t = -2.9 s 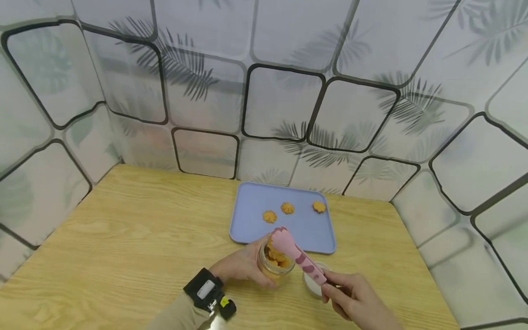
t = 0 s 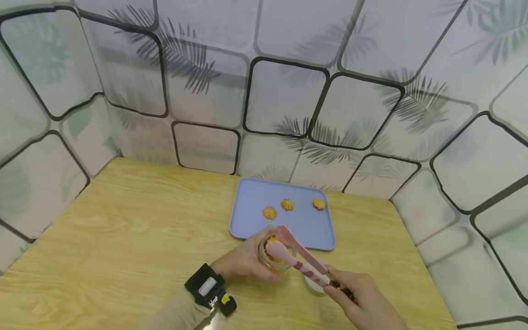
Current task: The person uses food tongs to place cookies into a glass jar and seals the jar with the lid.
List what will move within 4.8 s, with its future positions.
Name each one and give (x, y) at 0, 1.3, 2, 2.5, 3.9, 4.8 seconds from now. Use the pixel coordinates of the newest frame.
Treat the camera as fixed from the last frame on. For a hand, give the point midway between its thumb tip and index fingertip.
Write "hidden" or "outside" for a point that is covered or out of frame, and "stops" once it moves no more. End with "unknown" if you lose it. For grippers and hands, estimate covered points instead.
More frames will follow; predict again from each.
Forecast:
pink food tongs: (307, 264) (307, 264) (337, 220) (335, 219) (314, 262) (305, 219)
right hand: (321, 278) (317, 275) (343, 223) (341, 224) (326, 267) (310, 222)

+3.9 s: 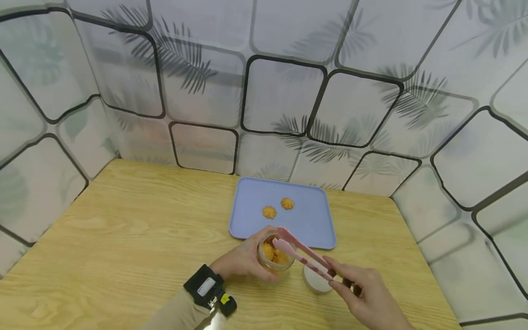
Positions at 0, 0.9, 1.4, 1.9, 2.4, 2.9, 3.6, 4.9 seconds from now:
pink food tongs: (314, 261) (305, 218) (308, 217) (315, 225) (327, 250) (324, 264) (325, 249) (287, 226)
orange flower-shaped cookie: (287, 204) (287, 204) (285, 198) (288, 201) (288, 221) (282, 237) (280, 244) (280, 244)
right hand: (325, 267) (310, 221) (315, 222) (324, 233) (337, 261) (336, 274) (334, 259) (295, 229)

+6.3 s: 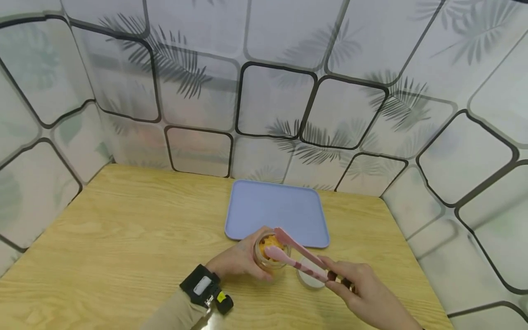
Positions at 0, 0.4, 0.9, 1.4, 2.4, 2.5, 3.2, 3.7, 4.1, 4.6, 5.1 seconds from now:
pink food tongs: (307, 261) (311, 263) (360, 247) (355, 241) (369, 245) stops
white round jar lid: (312, 273) (312, 273) (312, 273) (312, 273) (287, 249) (284, 246) (272, 251) (271, 250) (274, 254) (273, 254) hidden
right hand: (320, 270) (323, 265) (363, 253) (340, 251) (283, 246) (279, 247) (267, 252) (262, 251) (279, 255) (274, 262) unknown

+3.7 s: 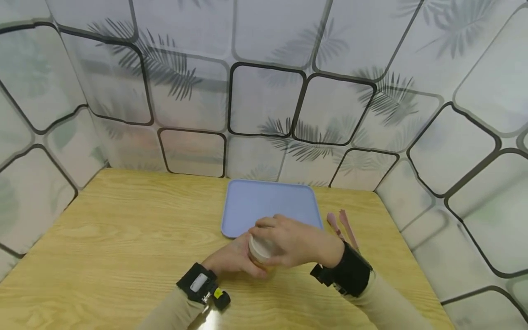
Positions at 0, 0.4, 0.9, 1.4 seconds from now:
right hand: (257, 247) (273, 250) (269, 257) unknown

